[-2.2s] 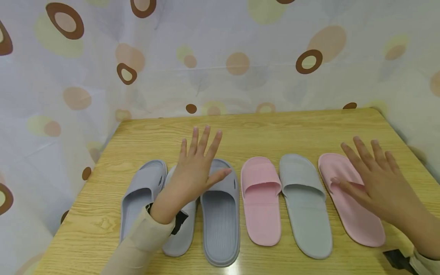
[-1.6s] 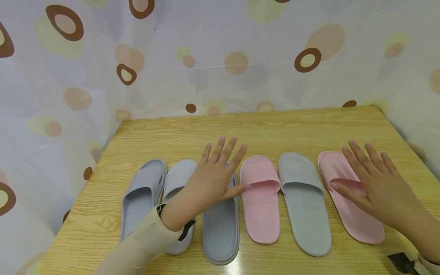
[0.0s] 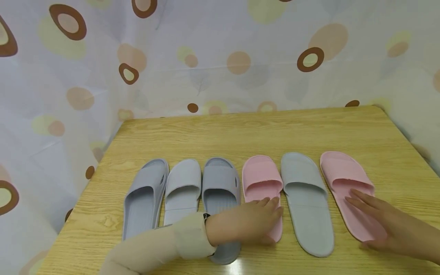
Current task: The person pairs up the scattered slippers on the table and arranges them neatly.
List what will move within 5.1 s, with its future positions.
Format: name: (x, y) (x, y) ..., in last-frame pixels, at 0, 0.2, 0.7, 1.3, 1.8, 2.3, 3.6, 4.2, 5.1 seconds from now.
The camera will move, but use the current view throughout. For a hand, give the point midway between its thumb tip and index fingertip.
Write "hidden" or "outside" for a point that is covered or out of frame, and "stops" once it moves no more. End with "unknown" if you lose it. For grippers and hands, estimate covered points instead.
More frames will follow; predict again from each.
pink slipper: (263, 196) (263, 197) (263, 197) (263, 195) (263, 191) (263, 187) (263, 175) (264, 169) (265, 160)
pink slipper: (352, 196) (352, 196) (353, 196) (352, 195) (350, 191) (348, 187) (344, 176) (343, 173) (340, 164)
left hand: (281, 222) (279, 227) (278, 219) (277, 216) (276, 211) (277, 207) (278, 194) (277, 189) (274, 183)
right hand: (351, 219) (355, 219) (356, 219) (350, 219) (349, 216) (345, 211) (342, 200) (340, 194) (336, 184)

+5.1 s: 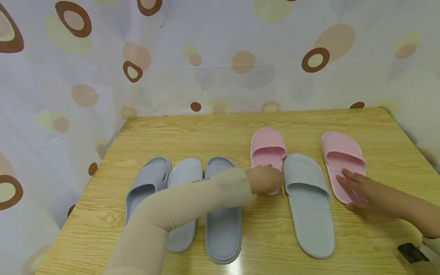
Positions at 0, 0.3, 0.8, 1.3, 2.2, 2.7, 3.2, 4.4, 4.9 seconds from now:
pink slipper: (267, 160) (268, 158) (269, 152) (271, 148) (276, 141) (278, 139) (280, 136) (288, 130) (289, 130)
pink slipper: (344, 166) (344, 163) (343, 157) (344, 150) (343, 142) (342, 138) stops
left hand: (276, 184) (276, 181) (275, 174) (276, 169) (278, 160) (278, 158) (283, 153) (293, 145) unknown
right hand: (340, 186) (338, 183) (338, 176) (343, 172) (345, 162) (343, 157) stops

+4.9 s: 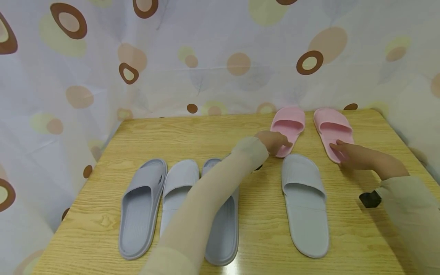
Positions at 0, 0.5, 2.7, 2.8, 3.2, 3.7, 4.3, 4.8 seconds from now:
pink slipper: (285, 131) (287, 131) (288, 132) (289, 132) (291, 133) (297, 135) (300, 136) (300, 136)
right hand: (337, 154) (325, 157) (337, 156) (337, 155) (335, 154) (336, 154) (336, 154) (331, 152)

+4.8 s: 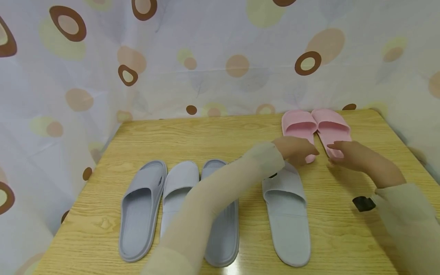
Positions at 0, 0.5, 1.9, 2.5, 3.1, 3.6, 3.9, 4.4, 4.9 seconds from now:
light gray slipper: (179, 205) (179, 205) (179, 205) (180, 205) (180, 205) (180, 199) (181, 194) (183, 185) (183, 179)
light gray slipper: (286, 210) (286, 210) (286, 210) (286, 210) (285, 209) (284, 203) (281, 196) (277, 185) (274, 176)
left hand: (316, 157) (303, 154) (210, 207) (194, 230) (193, 230) (193, 224) (194, 218) (196, 208) unknown
right hand: (330, 152) (315, 148) (286, 212) (285, 234) (284, 235) (283, 230) (281, 223) (278, 210) (276, 202)

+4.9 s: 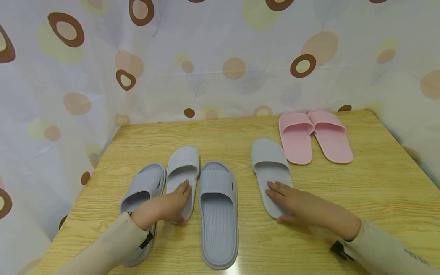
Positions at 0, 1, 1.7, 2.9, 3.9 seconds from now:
light gray slipper: (182, 182) (184, 172) (186, 165) (190, 154) (200, 145)
light gray slipper: (272, 177) (269, 164) (269, 155) (269, 143) (269, 140)
right hand: (274, 203) (272, 188) (270, 179) (269, 163) (269, 161)

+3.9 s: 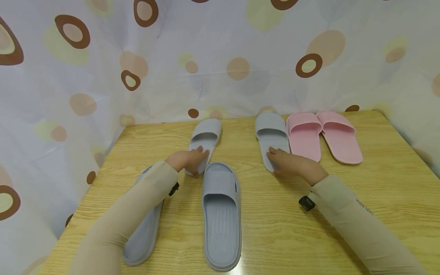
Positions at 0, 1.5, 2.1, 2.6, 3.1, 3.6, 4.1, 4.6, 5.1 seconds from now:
light gray slipper: (203, 145) (221, 136) (227, 135) (231, 133) (235, 134) (240, 135) (241, 139) (242, 141) (242, 142)
left hand: (210, 161) (220, 154) (225, 152) (229, 151) (237, 151) (245, 154) (249, 159) (250, 161) (251, 162)

